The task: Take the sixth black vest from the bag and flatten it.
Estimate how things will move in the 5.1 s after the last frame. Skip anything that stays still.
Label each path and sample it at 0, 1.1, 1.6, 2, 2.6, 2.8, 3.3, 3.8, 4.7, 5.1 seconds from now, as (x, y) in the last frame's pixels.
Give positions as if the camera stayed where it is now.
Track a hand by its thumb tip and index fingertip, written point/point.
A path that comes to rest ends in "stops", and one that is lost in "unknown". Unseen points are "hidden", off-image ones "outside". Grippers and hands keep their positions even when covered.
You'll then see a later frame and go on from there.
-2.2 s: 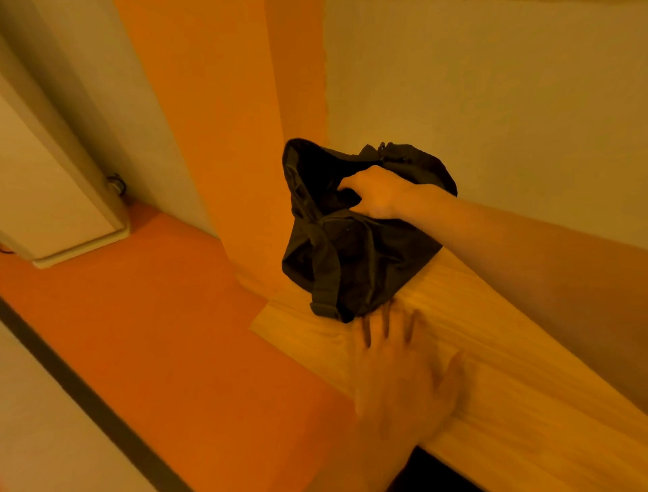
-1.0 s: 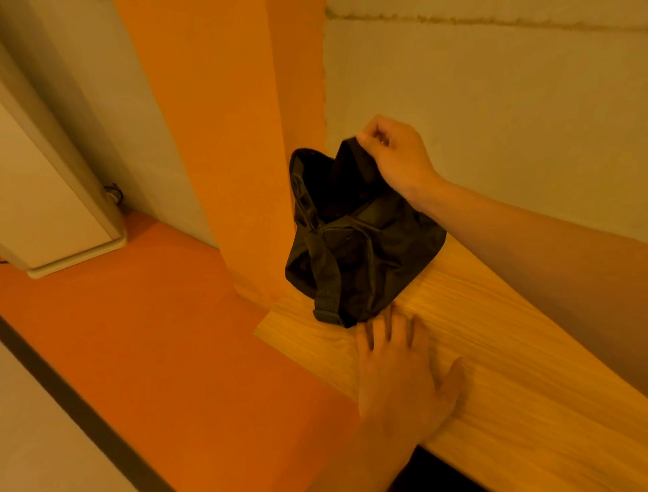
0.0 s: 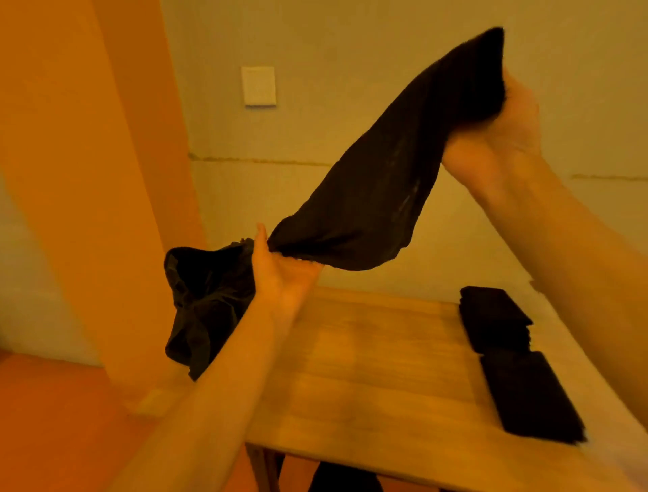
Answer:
black sleeveless V-neck vest: (385, 178) (440, 423) (437, 393) (425, 407) (455, 426) (455, 426) (455, 426) (455, 426) (404, 384) (423, 336)
left hand: (268, 223)/(303, 221) (414, 362)/(426, 372) (396, 332)/(395, 305) (379, 336)/(382, 325) (511, 341)/(517, 342) (523, 354)/(521, 349) (540, 355)/(535, 349) (542, 365)/(545, 352) (330, 315)/(324, 328) (373, 247)/(385, 281)
right hand: (469, 67)/(446, 66) (445, 382)/(463, 416) (486, 375)/(495, 409) (454, 383)/(461, 387) (511, 393)/(529, 383) (510, 396)/(531, 386) (517, 402)/(540, 390) (525, 422)/(550, 400) (424, 330)/(436, 358) (452, 224)/(437, 225)

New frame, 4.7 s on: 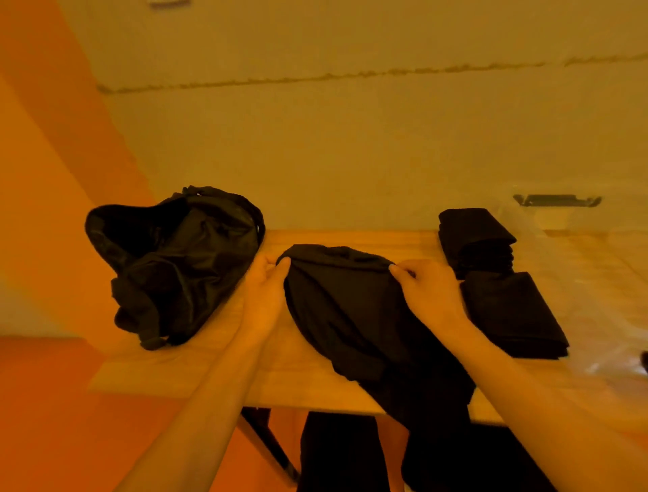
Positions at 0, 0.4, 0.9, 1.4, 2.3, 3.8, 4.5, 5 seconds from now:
black sleeveless V-neck vest: (370, 325) (377, 272) (397, 184) (412, 196) (333, 280) (361, 295) (330, 288) (360, 297)
left hand: (288, 261)/(281, 276) (319, 173)/(341, 213) outside (219, 81)/(208, 54) (302, 104)/(310, 117) (339, 181)/(368, 172) (273, 231)/(275, 202) unknown
right hand: (393, 263)/(406, 291) (412, 126)/(393, 130) (373, 231)/(365, 216) (475, 110)/(458, 133) (354, 165)/(341, 145) (379, 206)/(396, 204) (443, 210)/(434, 199) (439, 182)/(432, 164)

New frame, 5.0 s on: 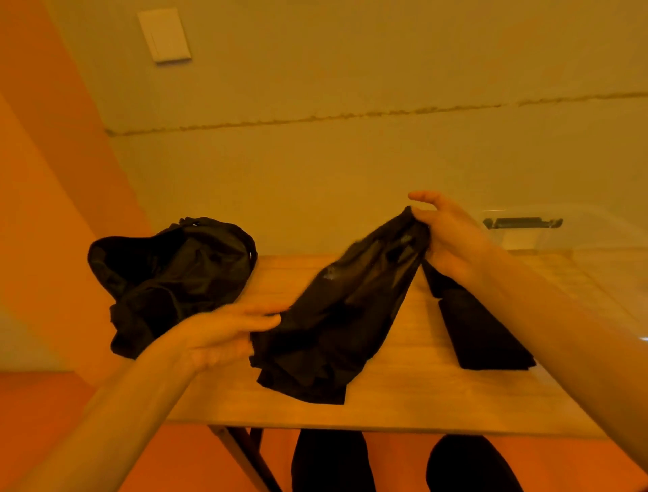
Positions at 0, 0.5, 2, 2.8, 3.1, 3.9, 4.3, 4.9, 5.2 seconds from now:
black sleeveless V-neck vest: (339, 314) (323, 311) (297, 241) outside (338, 8) (317, 117) (309, 127) (330, 289) (338, 319)
right hand: (409, 210)/(401, 195) (403, 206)/(389, 195) (419, 104)/(419, 81) outside outside outside outside (418, 35)/(414, 52) (385, 176)/(387, 180)

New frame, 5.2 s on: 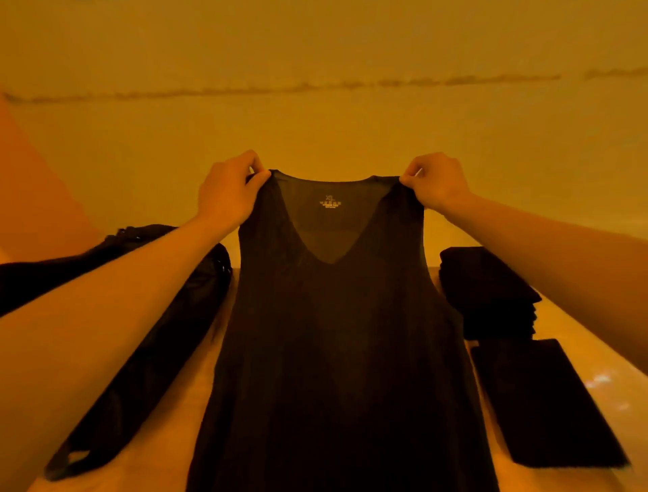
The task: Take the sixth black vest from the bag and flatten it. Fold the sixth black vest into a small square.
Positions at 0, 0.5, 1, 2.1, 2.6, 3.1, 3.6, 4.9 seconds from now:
black sleeveless V-neck vest: (339, 370) (342, 374) (335, 399) (351, 449) (348, 462) (346, 478) outside outside
left hand: (267, 168)/(262, 176) (280, 208)/(273, 216) (307, 376)/(287, 333) outside outside outside outside unknown
right hand: (402, 175)/(404, 181) (391, 210)/(390, 212) (361, 379)/(377, 337) outside outside outside outside outside

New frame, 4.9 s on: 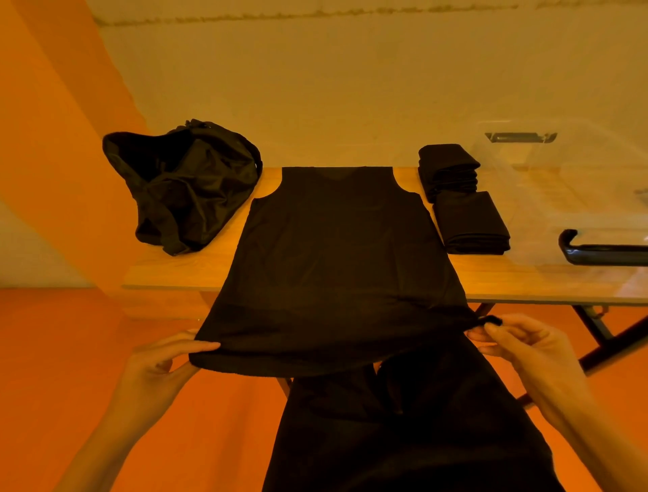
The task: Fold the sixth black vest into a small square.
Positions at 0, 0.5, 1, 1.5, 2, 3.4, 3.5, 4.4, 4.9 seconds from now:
black sleeveless V-neck vest: (337, 259) (336, 258) (335, 237) (335, 210) (338, 207) (334, 233) (334, 238) (333, 243) (333, 245)
right hand: (506, 337)/(481, 319) (492, 318)/(499, 327) (470, 232)/(469, 244) (435, 164)/(435, 176) (425, 148)/(430, 165) (388, 225)/(401, 203) (390, 229)/(404, 207) (373, 219)/(391, 200) (367, 209)/(381, 192)

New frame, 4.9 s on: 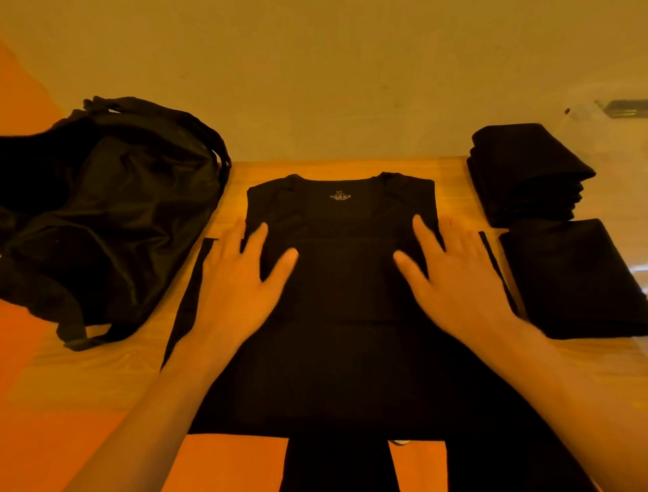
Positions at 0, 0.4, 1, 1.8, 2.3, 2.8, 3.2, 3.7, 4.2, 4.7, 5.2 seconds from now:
black sleeveless V-neck vest: (344, 304) (343, 314) (345, 305) (346, 306) (346, 302) (344, 316) (344, 331) (347, 325) (344, 327) (343, 331) (346, 324)
left hand: (294, 249)/(265, 218) (278, 186)/(268, 175) (284, 172)/(281, 175) (287, 175)/(284, 178) (274, 158)/(272, 157) (258, 231)/(261, 217) (255, 313)/(265, 299) (322, 262)/(305, 215) (315, 273)/(290, 220) (324, 281)/(290, 220) (321, 279)/(291, 224)
right hand: (399, 253)/(417, 215) (382, 171)/(402, 177) (378, 167)/(398, 175) (392, 167)/(398, 171) (396, 149)/(402, 156) (424, 204)/(430, 197) (423, 317)/(418, 303) (366, 263)/(382, 219) (369, 282)/(383, 225) (357, 300)/(378, 230) (368, 278)/(382, 222)

